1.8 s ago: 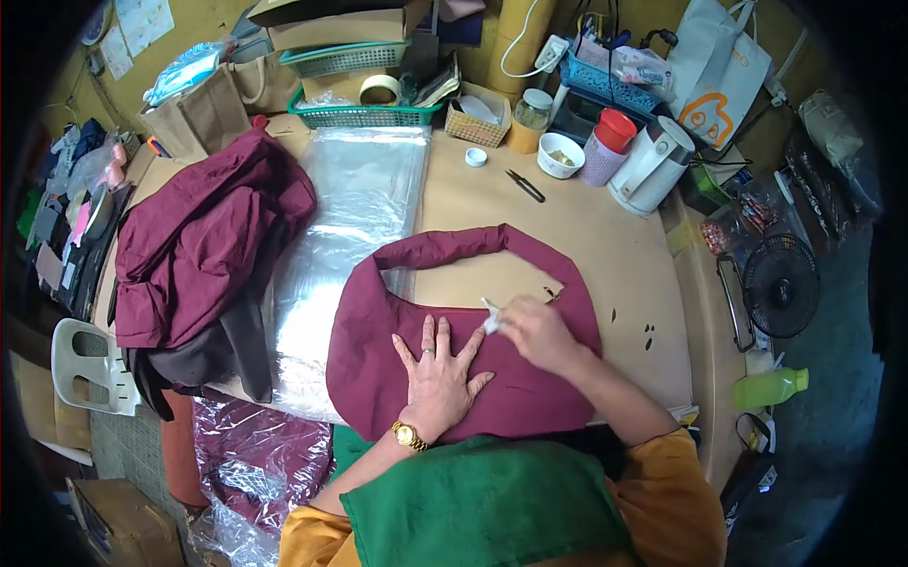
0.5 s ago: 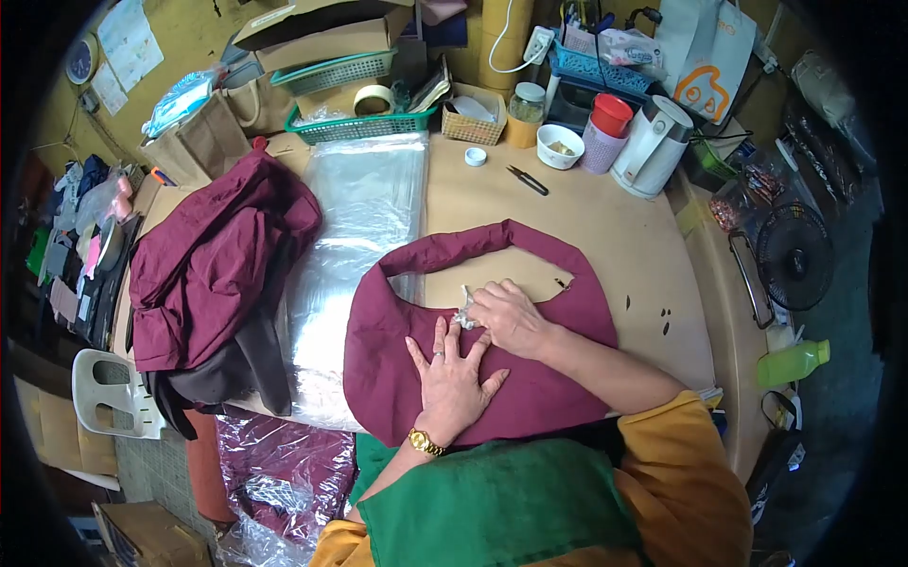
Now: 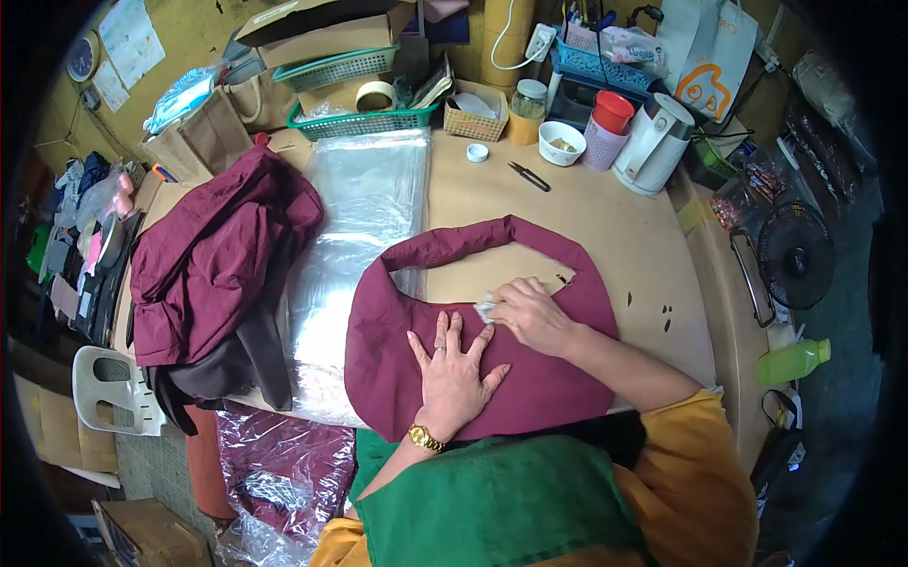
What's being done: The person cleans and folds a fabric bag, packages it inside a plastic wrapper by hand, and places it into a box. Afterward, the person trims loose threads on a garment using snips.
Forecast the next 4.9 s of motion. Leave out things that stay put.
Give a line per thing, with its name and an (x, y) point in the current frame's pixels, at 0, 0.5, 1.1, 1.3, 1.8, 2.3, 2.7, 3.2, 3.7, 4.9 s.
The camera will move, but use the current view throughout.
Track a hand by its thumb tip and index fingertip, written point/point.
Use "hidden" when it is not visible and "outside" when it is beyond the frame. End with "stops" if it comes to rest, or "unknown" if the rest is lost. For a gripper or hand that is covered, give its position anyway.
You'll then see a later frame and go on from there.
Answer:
maroon fabric shoulder bag: (491, 360) (487, 356) (487, 355) (487, 355) (490, 355) (495, 371) (494, 375) (497, 369) (498, 375) (498, 377)
small white cleaning cloth: (485, 308) (492, 308) (477, 307) (478, 309) (500, 310) (521, 310) (475, 314) (499, 311) hidden (475, 314)
right hand: (500, 321)/(491, 315) (504, 318)/(501, 314) (491, 310)/(480, 306) (485, 316)/(483, 312) (523, 310)/(522, 306) (521, 318)/(525, 312) (485, 319)/(482, 320) (506, 320)/(502, 320) (492, 323)/(489, 323) (492, 326)/(489, 326)

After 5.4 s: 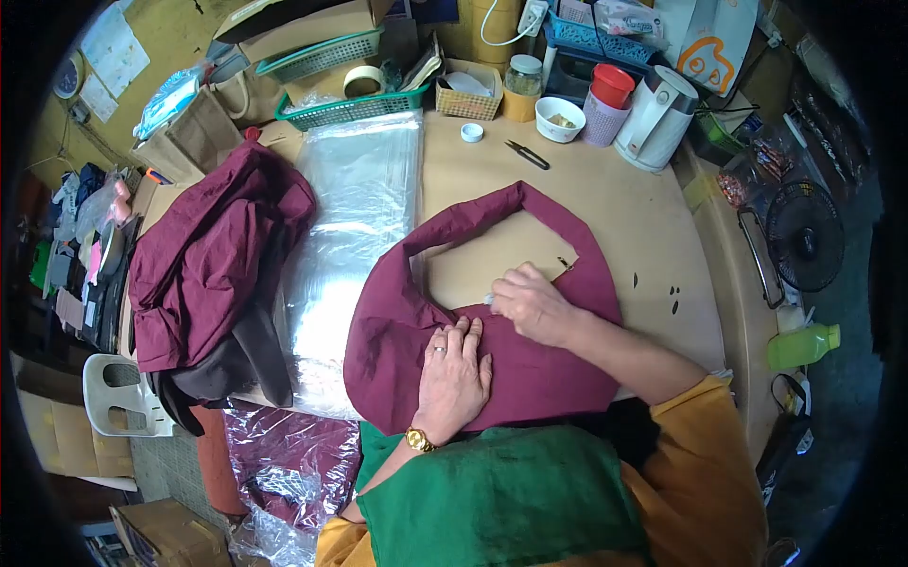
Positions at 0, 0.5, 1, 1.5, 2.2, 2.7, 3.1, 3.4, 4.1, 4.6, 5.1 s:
small white cleaning cloth: (488, 299) (481, 299) (474, 302) (462, 283) (444, 258) (442, 310) (457, 266) (449, 300) (450, 314) (464, 322) (483, 309)
right hand: (500, 316)/(498, 313) (492, 315)/(493, 314) (489, 317)/(486, 315) (518, 316)/(510, 312) (450, 259)/(444, 249) (447, 302)/(452, 305) (452, 259)/(454, 256) (463, 298)/(463, 296) (458, 315)/(464, 317) (473, 319)/(481, 321) (500, 307)/(499, 307)

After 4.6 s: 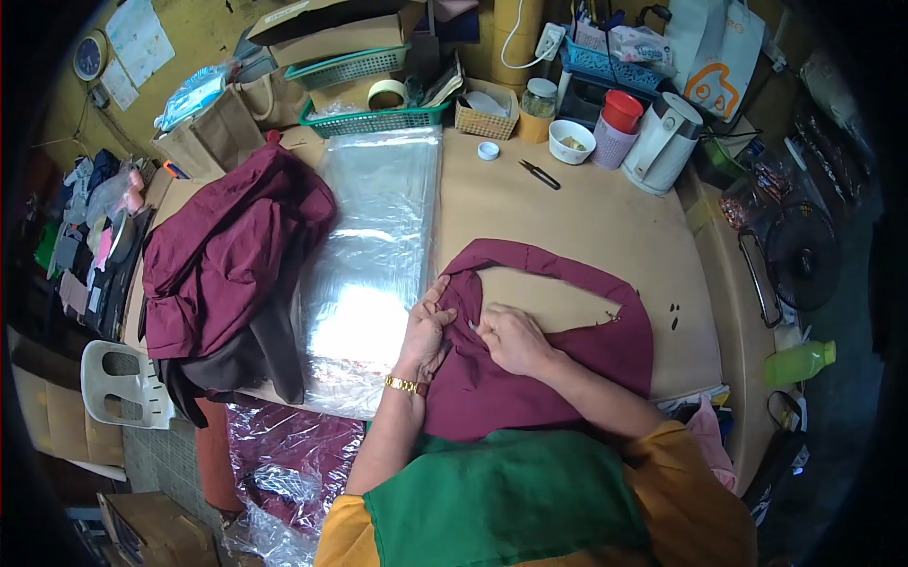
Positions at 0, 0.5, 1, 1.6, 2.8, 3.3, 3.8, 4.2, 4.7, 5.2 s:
maroon fabric shoulder bag: (514, 388) (514, 376) (512, 365) (422, 358) (424, 357) (411, 348) (433, 371) (435, 368) (435, 366) (443, 360)
small white cleaning cloth: (475, 329) (493, 317) hidden hidden (512, 271) (496, 264) (497, 266) (494, 261) (487, 290) (521, 145)
left hand: (453, 314)/(448, 276) (436, 302)/(431, 265) (500, 331)/(509, 313) (501, 321)/(502, 300) (502, 321)/(498, 302) (481, 280)/(468, 282) (512, 342)/(506, 311) (511, 343)/(504, 314) (509, 342)/(507, 308) (419, 283)/(410, 263)
right hand: (484, 326)/(491, 329) (511, 316)/(510, 315) (569, 214)/(569, 213) (503, 205)/(508, 209) (523, 277)/(527, 279) (506, 266)/(509, 263) (507, 261)/(505, 260) (506, 257)/(510, 260) (497, 284)/(501, 286) (476, 314)/(489, 282)

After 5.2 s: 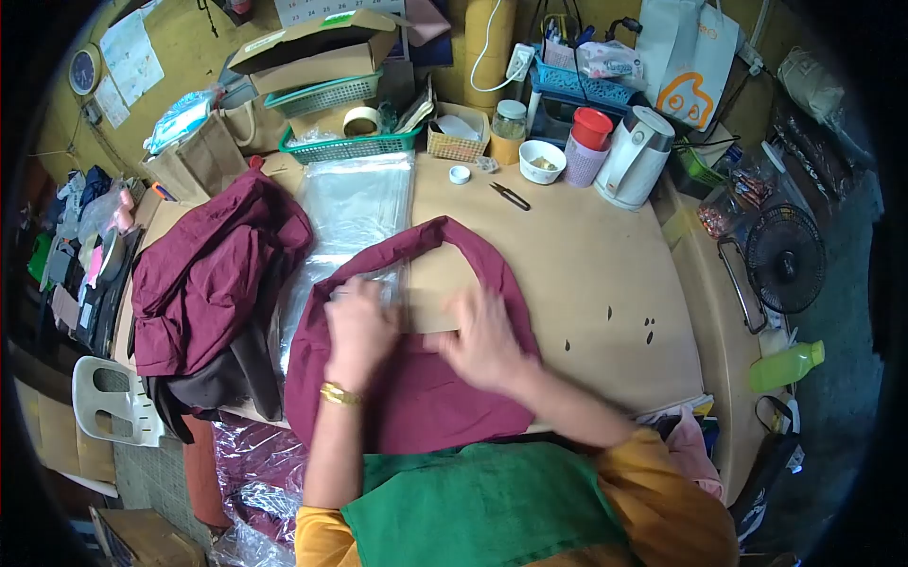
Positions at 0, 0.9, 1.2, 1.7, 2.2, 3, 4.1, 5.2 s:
maroon fabric shoulder bag: (411, 380) (474, 345) (470, 339) (449, 348) (448, 369) (455, 358) (447, 353) (473, 303)
left hand: (387, 306)/(379, 288) (372, 443)/(387, 396) (358, 383)/(361, 373) (309, 402)/(316, 384) (426, 300)/(414, 284) (329, 281)/(353, 269) (315, 288)/(338, 272) (326, 389)/(317, 367)
right hand: (440, 336)/(452, 305) (600, 376)/(598, 347) (585, 351)/(585, 333) (603, 361)/(592, 348) (481, 293)/(477, 273) (488, 291)/(484, 280) (556, 259)/(521, 244) (486, 332)/(499, 298)

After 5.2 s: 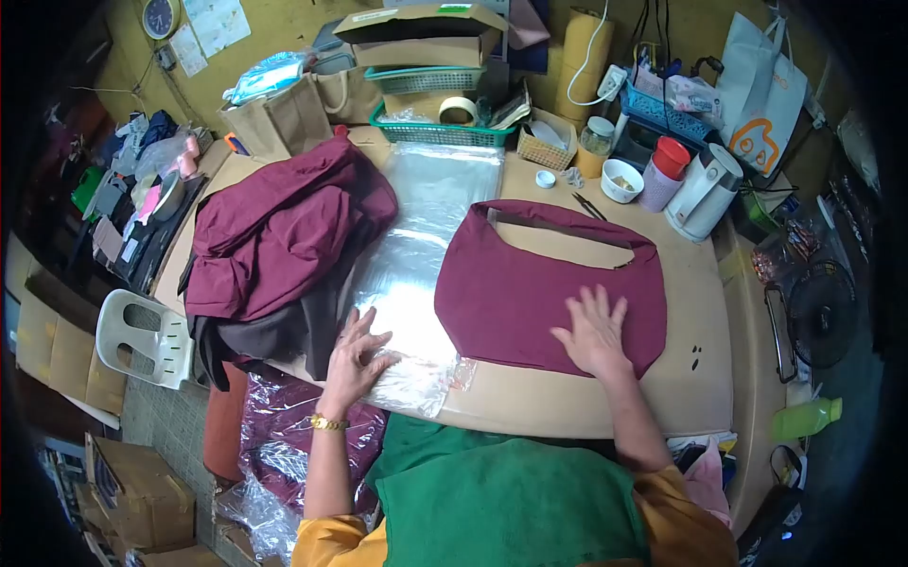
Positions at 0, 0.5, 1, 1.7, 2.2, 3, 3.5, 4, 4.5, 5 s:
clear plastic wrapper: hidden hidden hidden hidden hidden (372, 314) (369, 331) (247, 393) (328, 420) (467, 419)
left hand: (391, 360)/(386, 336) (409, 325)/(409, 295) (399, 300)/(393, 282) (385, 298)/(379, 290) (362, 308)/(360, 287) (347, 319)/(349, 314) (355, 346)/(366, 359) (109, 457)/(107, 440) (484, 398)/(475, 399) (540, 338)/(520, 336)
right hand: (556, 330)/(572, 300) (410, 296)/(414, 287) (407, 397)/(400, 388) (403, 362)/(402, 325) (383, 327)/(385, 284) (372, 345)/(353, 326) (371, 346)/(365, 331) (371, 330)/(367, 320) (451, 375)/(445, 365) (547, 350)/(553, 338)

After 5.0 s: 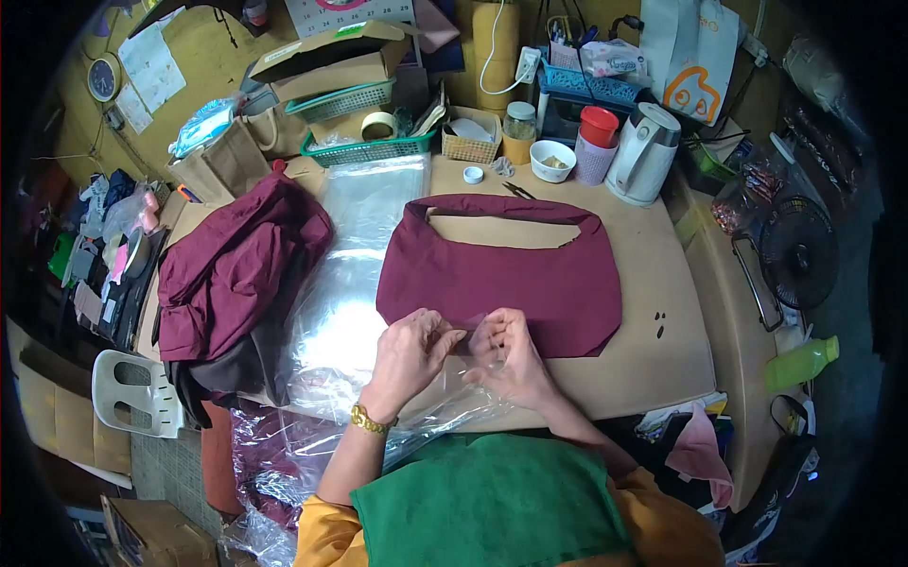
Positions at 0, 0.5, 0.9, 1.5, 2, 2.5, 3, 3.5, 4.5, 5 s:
clear plastic wrapper: (404, 422) (424, 414) (457, 401) (470, 394) (448, 395) (439, 371) (459, 366) (426, 370) (466, 362) (445, 349)
left hand: (462, 334)/(442, 336) (466, 342)/(450, 347) (457, 335)/(456, 335) (396, 397)/(397, 409) (358, 338)/(364, 333) (324, 341)/(344, 332) (347, 348)/(352, 350) (302, 326)/(316, 322) (361, 402)/(366, 370) (319, 424)/(339, 374)
right hand: (473, 345)/(481, 332) (490, 321)/(488, 332) (542, 299)/(533, 307) (645, 281)/(632, 285) (560, 361)/(566, 366) (571, 320)/(567, 328) (577, 295)/(568, 310) (538, 386)/(539, 387) (588, 313)/(578, 324) (601, 315)/(585, 306)

